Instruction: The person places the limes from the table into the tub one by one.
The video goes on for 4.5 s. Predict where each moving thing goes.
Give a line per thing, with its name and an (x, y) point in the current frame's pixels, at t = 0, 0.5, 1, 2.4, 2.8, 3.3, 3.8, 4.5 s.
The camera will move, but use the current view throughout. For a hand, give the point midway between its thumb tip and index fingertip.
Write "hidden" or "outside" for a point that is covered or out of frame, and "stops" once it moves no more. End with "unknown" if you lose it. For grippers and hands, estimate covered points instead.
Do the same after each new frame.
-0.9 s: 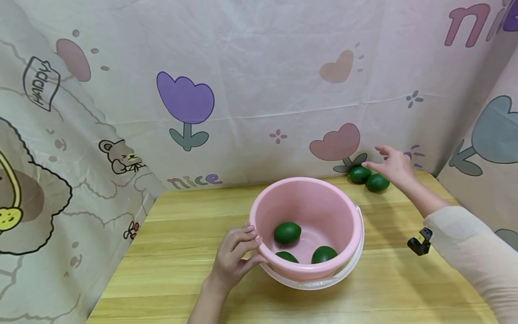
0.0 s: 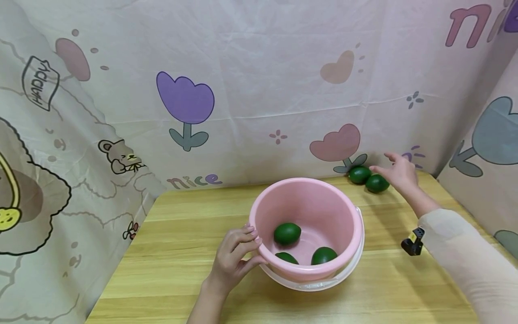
green lime: (377, 183) (377, 183) (376, 183) (374, 183) (375, 186) (377, 190) (379, 198) (384, 209)
right hand: (376, 159) (375, 166) (370, 175) (370, 182) (370, 185) (371, 189) (371, 197) (374, 210)

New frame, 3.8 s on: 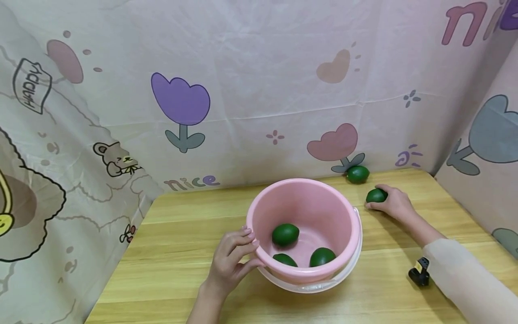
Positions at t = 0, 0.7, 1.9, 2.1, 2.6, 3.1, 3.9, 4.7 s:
green lime: (376, 197) (382, 208) (388, 223) (389, 223) (390, 220) (394, 217) (396, 212) (386, 197)
right hand: (369, 196) (372, 209) (378, 225) (379, 226) (380, 225) (384, 224) (389, 218) (381, 203)

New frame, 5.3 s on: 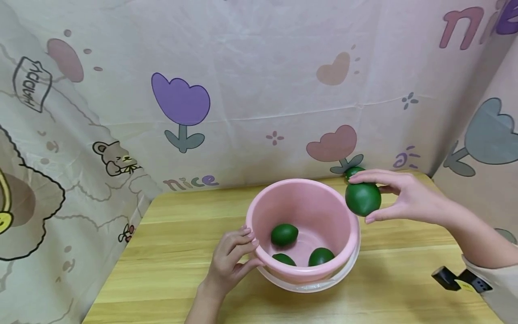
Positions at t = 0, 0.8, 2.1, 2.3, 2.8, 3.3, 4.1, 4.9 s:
green lime: (363, 198) (336, 202) (306, 243) stops
right hand: (357, 205) (328, 208) (335, 188) (337, 182) (340, 173) (343, 168) (349, 160) (351, 156)

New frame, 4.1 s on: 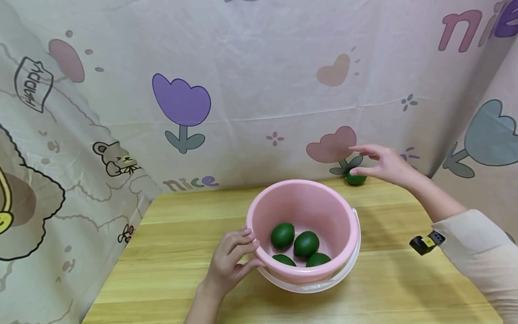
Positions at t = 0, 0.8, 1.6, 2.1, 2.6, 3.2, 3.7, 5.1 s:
right hand: (349, 161) (351, 157) (352, 153) (355, 156) (356, 162) (351, 171) (350, 173) (348, 179)

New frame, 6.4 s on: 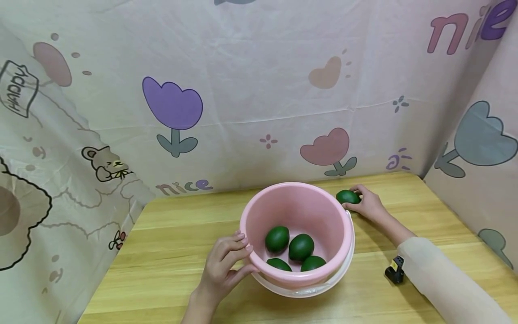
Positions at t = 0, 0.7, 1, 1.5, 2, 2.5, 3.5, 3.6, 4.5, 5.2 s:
green lime: (348, 198) (350, 205) (351, 210) (352, 212) (354, 205) (356, 195) (357, 178) (355, 176) (326, 185) (305, 212)
right hand: (344, 198) (347, 206) (346, 212) (346, 214) (350, 207) (352, 196) (352, 177) (350, 176) (320, 184) (301, 198)

